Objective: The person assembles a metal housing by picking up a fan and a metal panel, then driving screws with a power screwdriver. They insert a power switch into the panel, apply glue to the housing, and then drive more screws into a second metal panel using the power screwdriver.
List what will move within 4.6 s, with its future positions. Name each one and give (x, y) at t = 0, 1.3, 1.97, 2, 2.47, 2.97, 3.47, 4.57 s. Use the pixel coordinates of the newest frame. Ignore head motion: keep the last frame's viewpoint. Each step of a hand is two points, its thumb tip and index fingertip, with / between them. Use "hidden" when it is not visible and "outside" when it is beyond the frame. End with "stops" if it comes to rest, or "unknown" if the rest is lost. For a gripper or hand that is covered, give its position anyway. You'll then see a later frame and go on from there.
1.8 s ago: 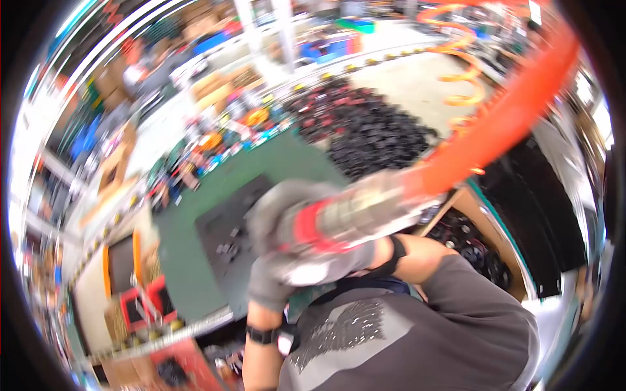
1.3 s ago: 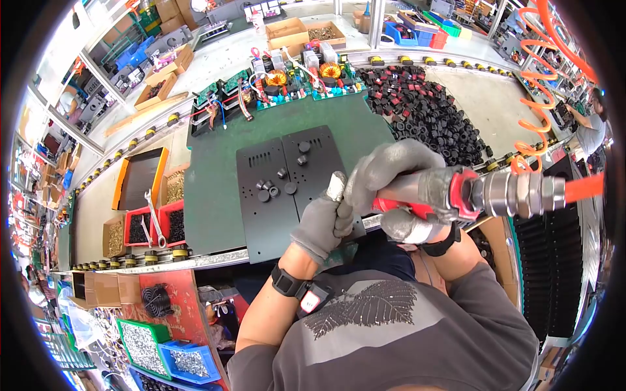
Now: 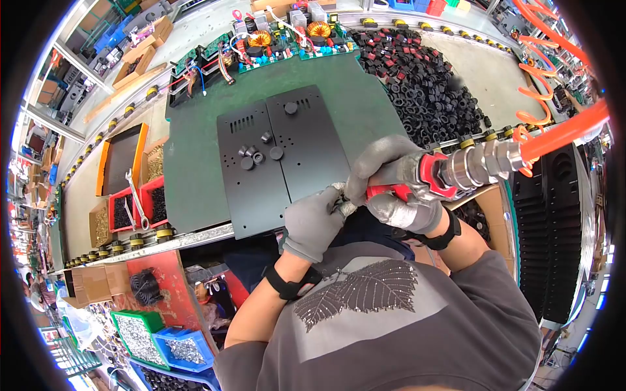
red and silver pneumatic screwdriver: (411, 178) (382, 139) (449, 134) (449, 135) (438, 144) (447, 167) (427, 174) (308, 187)
left hand: (351, 207)/(339, 193) (350, 206)/(335, 193) (322, 180)/(336, 174) (322, 178)/(334, 172) (313, 161)/(328, 172) (305, 169)/(310, 153) (288, 189)/(283, 185) (306, 220)/(298, 213)
right hand: (369, 214)/(363, 178) (353, 179)/(348, 154) (400, 160)/(399, 150) (399, 159)/(398, 150) (378, 177)/(377, 159) (390, 213)/(375, 158) (368, 205)/(366, 186) (285, 228)/(273, 194)

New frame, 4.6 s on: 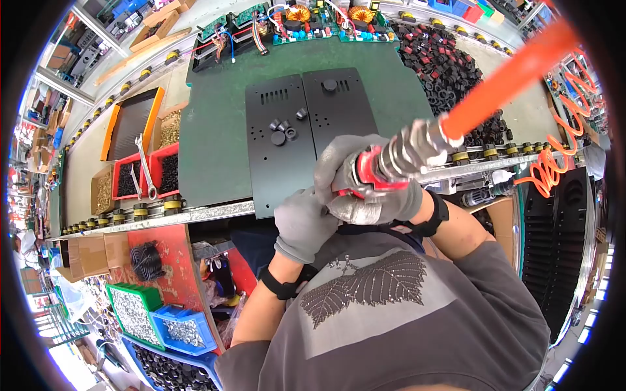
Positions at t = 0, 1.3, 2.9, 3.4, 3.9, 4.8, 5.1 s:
red and silver pneumatic screwdriver: (364, 173) (509, 161) (415, 149) (434, 167) (458, 193) (331, 172) (312, 172)
left hand: (336, 206)/(331, 198) (340, 170)/(351, 167) (277, 154)/(275, 137) unknown
right hand: (332, 214)/(325, 175) (435, 190)/(455, 164) (381, 181)/(413, 103) unknown

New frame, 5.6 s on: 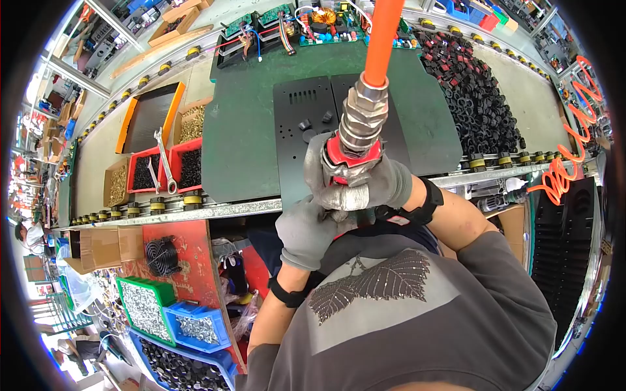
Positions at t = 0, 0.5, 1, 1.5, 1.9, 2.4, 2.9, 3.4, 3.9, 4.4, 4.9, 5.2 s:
red and silver pneumatic screwdriver: (349, 161) (504, 172) (534, 168) (519, 179) (524, 178) (518, 150) (364, 187) (278, 186) (271, 172) (312, 132) (533, 140) (548, 137)
round black rubber foot: (304, 125) (304, 125) (304, 125) (304, 125) (304, 125) (293, 123) (288, 209) (291, 207) (293, 206) stops
left hand: (352, 213)/(330, 202) (356, 194)/(355, 163) (365, 166)/(379, 164) (372, 146)/(385, 155) (366, 160)/(360, 170) (298, 125)/(290, 117) (291, 215)/(279, 199) (298, 218)/(283, 209) (304, 218)/(289, 205) (263, 197)/(292, 196) (380, 170)/(386, 164) (383, 143)/(392, 141)
right hand: (323, 208)/(306, 176) (465, 236)/(438, 161) (483, 184)/(497, 155) (477, 222)/(464, 158) (485, 230)/(468, 158) (469, 175)/(471, 154) (313, 235)/(295, 213) (251, 231)/(245, 207) (253, 216)/(243, 193) (274, 205)/(248, 154) (477, 168)/(492, 131) (512, 146)/(518, 114)

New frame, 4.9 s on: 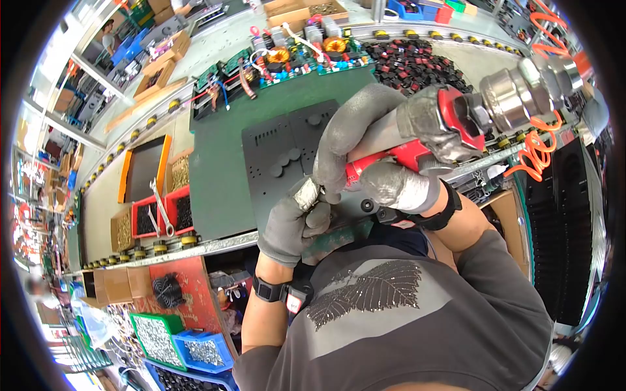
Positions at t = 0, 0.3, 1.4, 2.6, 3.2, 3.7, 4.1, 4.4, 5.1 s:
red and silver pneumatic screwdriver: (411, 135) (456, 120) (443, 71) (330, 49) (316, 51) (314, 52) (360, 21) (373, 40) (386, 41)
round black rubber foot: (314, 119) (314, 119) (318, 117) (329, 103) (329, 95) (329, 95) hidden hidden hidden
left hand: (319, 195)/(326, 188) (323, 169)/(332, 165) (321, 125)/(314, 112) (330, 113)/(325, 104) (279, 108)/(285, 106) (265, 120)/(275, 122) (284, 112)/(297, 117) (300, 120)/(306, 123) (299, 144)/(281, 145)
right hand: (343, 183)/(346, 147) (400, 148)/(401, 113) (412, 103)/(392, 73) (309, 62)/(307, 47) (298, 63)/(301, 55) (299, 68)/(299, 61) (329, 33)/(317, 28) (330, 83)/(326, 46) (347, 76)/(339, 64)

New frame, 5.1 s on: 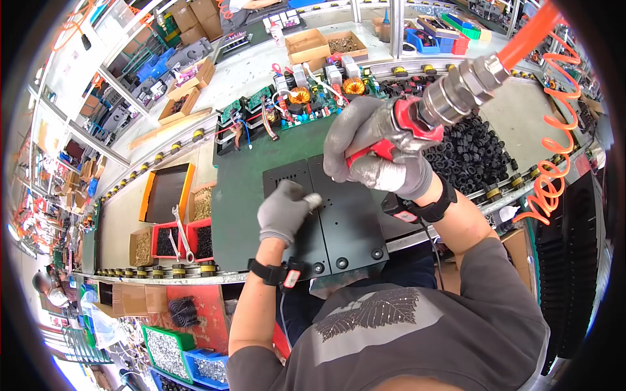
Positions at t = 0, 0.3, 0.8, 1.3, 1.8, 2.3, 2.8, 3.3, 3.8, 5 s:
red and silver pneumatic screwdriver: (393, 133) (357, 110) (316, 109) (296, 111) (295, 111) (332, 120) (331, 155) (343, 153) (311, 155) (293, 115)
round black rubber foot: (309, 199) (310, 184) (312, 160) (310, 160) (309, 158) hidden hidden hidden hidden hidden
round black rubber foot: (301, 206) (301, 206) (301, 206) (301, 206) (301, 206) hidden hidden hidden hidden (293, 167)
left hand: (316, 194)/(300, 192) (317, 183)/(314, 185) (318, 169)/(311, 158) (320, 169)/(313, 161) (268, 182)/(272, 174) (289, 178)/(305, 185) (303, 186)/(307, 190) (304, 177)/(309, 187) (308, 202)/(290, 200) (296, 178)/(292, 167)
right hand: (353, 173)/(348, 156) (322, 138)/(318, 117) (292, 128)/(291, 113) (282, 126)/(282, 121) (282, 128)/(282, 120) (291, 159)/(287, 134) (289, 204)/(285, 177) (320, 179)/(300, 153) (299, 181)/(286, 138) (268, 136)/(266, 118)

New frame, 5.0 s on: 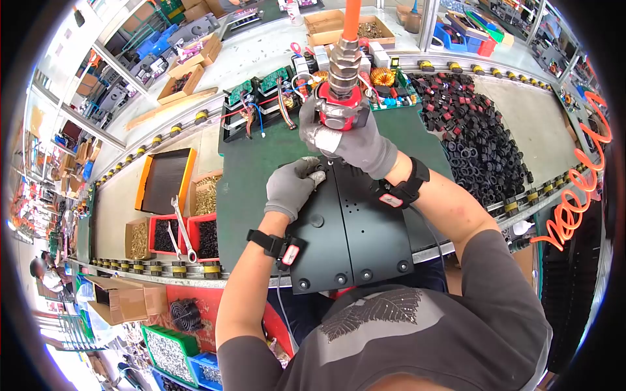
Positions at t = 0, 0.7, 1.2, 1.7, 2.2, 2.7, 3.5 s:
red and silver pneumatic screwdriver: (338, 111) (296, 115) (297, 112) (401, 150) (389, 184) (389, 182) (285, 120)
round black rubber foot: (317, 221) (317, 221) (317, 221) hidden hidden hidden (278, 174)
left hand: (319, 176)/(313, 163) (320, 173)/(311, 164) (276, 185)/(280, 175) (297, 197)/(306, 194) (317, 202)/(319, 212) (320, 198)/(322, 210) (283, 175)/(276, 168)
right hand: (304, 135)/(302, 110) (277, 136)/(277, 121) (280, 134)/(282, 124) (337, 206)/(327, 168) (318, 244)/(309, 199) (331, 250)/(324, 207) (250, 153)/(251, 136)

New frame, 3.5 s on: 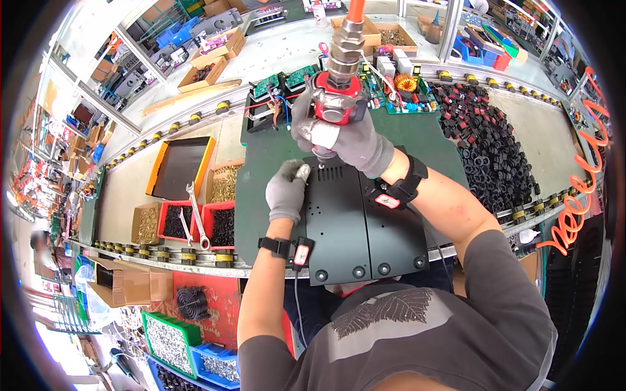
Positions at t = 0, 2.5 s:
red and silver pneumatic screwdriver: (335, 106) (461, 184)
round black rubber foot: (304, 165) (319, 172)
left hand: (309, 167)/(301, 160) (136, 338)/(134, 328)
right hand: (298, 132)/(299, 117) (454, 183)/(456, 181)

